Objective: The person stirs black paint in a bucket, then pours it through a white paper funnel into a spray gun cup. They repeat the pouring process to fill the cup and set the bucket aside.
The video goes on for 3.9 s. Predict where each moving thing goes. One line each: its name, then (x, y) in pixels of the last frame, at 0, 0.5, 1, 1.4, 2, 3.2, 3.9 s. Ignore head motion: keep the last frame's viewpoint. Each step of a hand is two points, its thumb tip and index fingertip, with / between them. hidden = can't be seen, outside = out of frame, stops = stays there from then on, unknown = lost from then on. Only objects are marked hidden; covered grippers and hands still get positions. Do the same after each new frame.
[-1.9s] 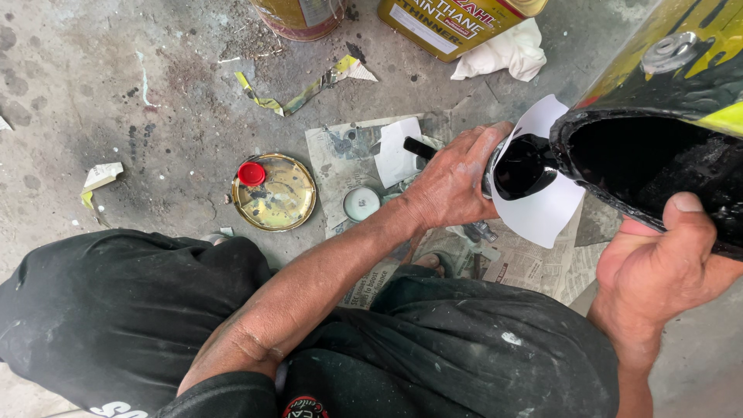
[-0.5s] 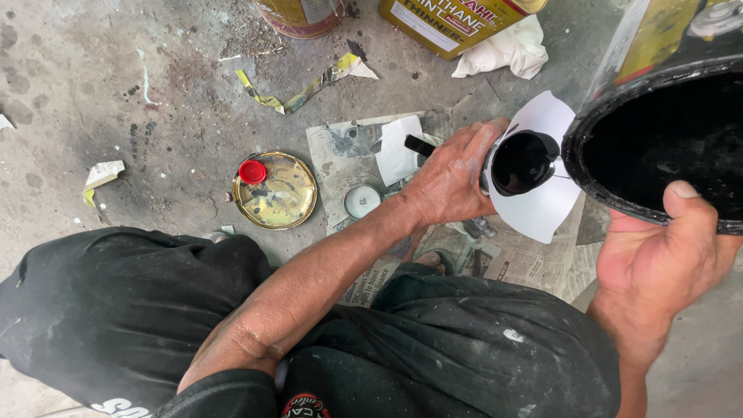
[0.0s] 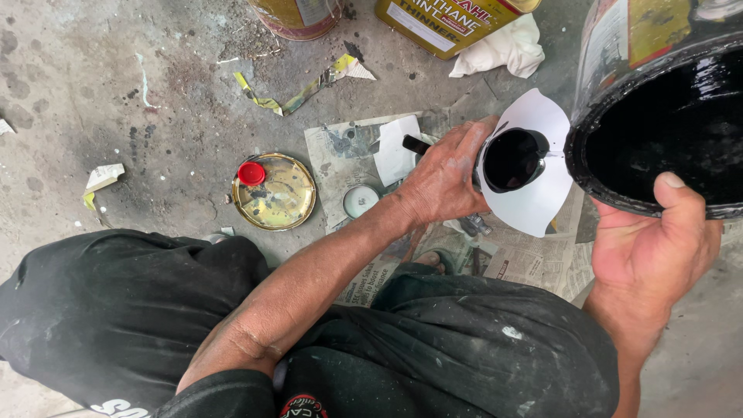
open black paint bucket: (659, 110) (654, 112) (654, 64) (624, 93) (623, 78) (665, 52) (665, 52)
white paper funnel: (525, 163) (522, 164) (485, 173) (459, 168) (458, 164) (485, 134) (514, 151)
metal spray gun with cup: (477, 173) (475, 175) hidden hidden hidden (452, 205) (409, 163)
left hand: (508, 203)/(498, 116) (506, 203)/(497, 119) (474, 196)/(470, 136) (456, 193)/(448, 140) (455, 190)/(445, 132) (466, 169)/(454, 88) (459, 107)/(466, 44)
right hand: (669, 187)/(688, 136) (666, 182)/(673, 135) (626, 125)/(618, 98) (604, 145)/(596, 128) (624, 124)/(604, 123) (422, 214)/(436, 178) (439, 214)/(449, 186)

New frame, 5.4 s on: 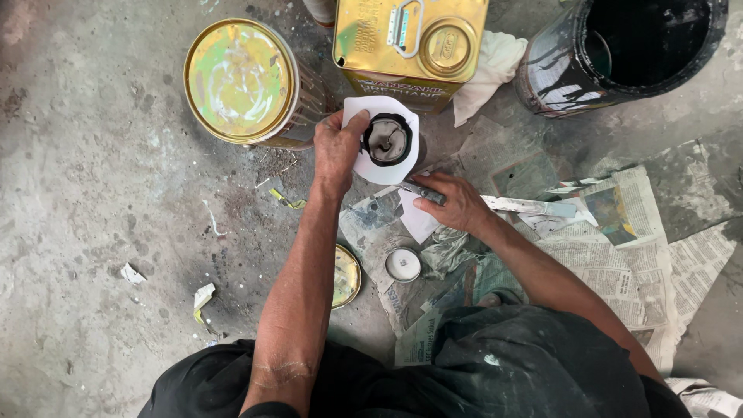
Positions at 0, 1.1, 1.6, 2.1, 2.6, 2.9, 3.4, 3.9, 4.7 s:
white paper funnel: (383, 139) (441, 157) (430, 159) (434, 151) (425, 144) (420, 118) (402, 172) (415, 165) (424, 155)
metal spray gun with cup: (418, 186) (450, 204) (437, 209) (440, 208) (428, 195) (421, 179) (417, 205) (445, 211) (446, 204)
left hand: (364, 115)/(368, 114) (383, 141)/(386, 125) (354, 133)/(372, 133) (351, 126)/(375, 122) (308, 103)/(355, 105) (258, 55)/(296, 97) (239, 92)/(277, 135) (334, 127)/(365, 111) (406, 217)/(384, 189)
right hand: (416, 204)/(415, 177) (448, 228)/(454, 206) (433, 240)/(437, 199) (431, 240)/(438, 199) (422, 236)/(422, 192) (417, 235)/(415, 189) (414, 241)/(411, 192) (433, 235)/(440, 205) (440, 233)/(442, 192)

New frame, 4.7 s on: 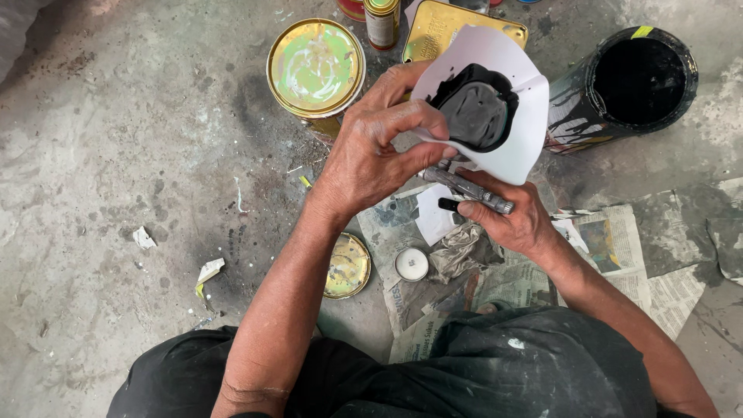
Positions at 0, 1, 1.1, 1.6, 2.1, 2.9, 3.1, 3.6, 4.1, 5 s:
white paper funnel: (478, 107) (462, 133) (452, 141) (455, 145) (460, 128) (453, 145) (441, 145) (453, 149) (458, 146) (435, 148)
metal spray gun with cup: (467, 186) (478, 214) (475, 219) (454, 206) (455, 197) (443, 197) (444, 198) (445, 199) (447, 195) (463, 210)
left hand: (452, 160)/(443, 130) (440, 106)/(424, 82) (432, 103)/(427, 96) (420, 107)/(427, 104) (417, 97)/(429, 90) (384, 113)/(389, 123) (365, 102)/(375, 121) (375, 108)/(385, 125) (400, 119)/(413, 129) (409, 130)/(417, 129)
right hand: (460, 208)/(463, 178) (455, 220)/(457, 204) (451, 224)/(455, 208) (451, 226)/(453, 198) (451, 223)/(452, 190) (444, 230)/(444, 197) (444, 230)/(446, 195) (444, 231)/(446, 196) (446, 227)/(448, 191) (442, 212)/(444, 200)

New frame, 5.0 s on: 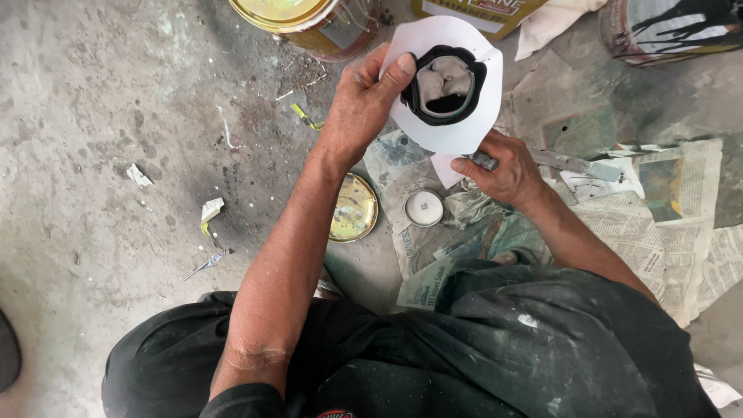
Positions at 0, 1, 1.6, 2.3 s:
white paper funnel: (445, 85) (424, 110) (410, 104) (450, 143)
metal spray gun with cup: (481, 160) (469, 168) (440, 163) (466, 207)
left hand: (409, 63)/(423, 55) (404, 82)/(404, 81) (390, 76)/(400, 87) (434, 114)/(434, 123)
right hand: (453, 163)/(458, 145) (446, 179)/(447, 156) (440, 188)/(443, 159) (472, 223)/(479, 178)

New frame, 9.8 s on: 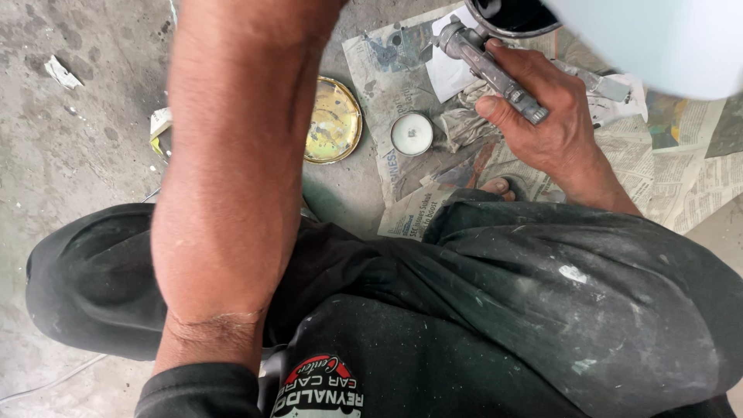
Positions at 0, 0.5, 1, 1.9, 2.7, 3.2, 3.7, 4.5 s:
white paper funnel: hidden hidden hidden outside (468, 34) (453, 53) (456, 43) (471, 35)
metal spray gun with cup: (497, 56) (511, 102) (541, 90) (526, 91) (500, 124) (488, 128) (475, 116) (475, 116)
right hand: (477, 106)/(493, 55) (479, 116)/(495, 87) (493, 105)/(505, 74) (478, 106)/(491, 81) (453, 130)/(460, 108) (456, 137)/(464, 113) (486, 142)/(494, 101) (520, 64)/(527, 88)

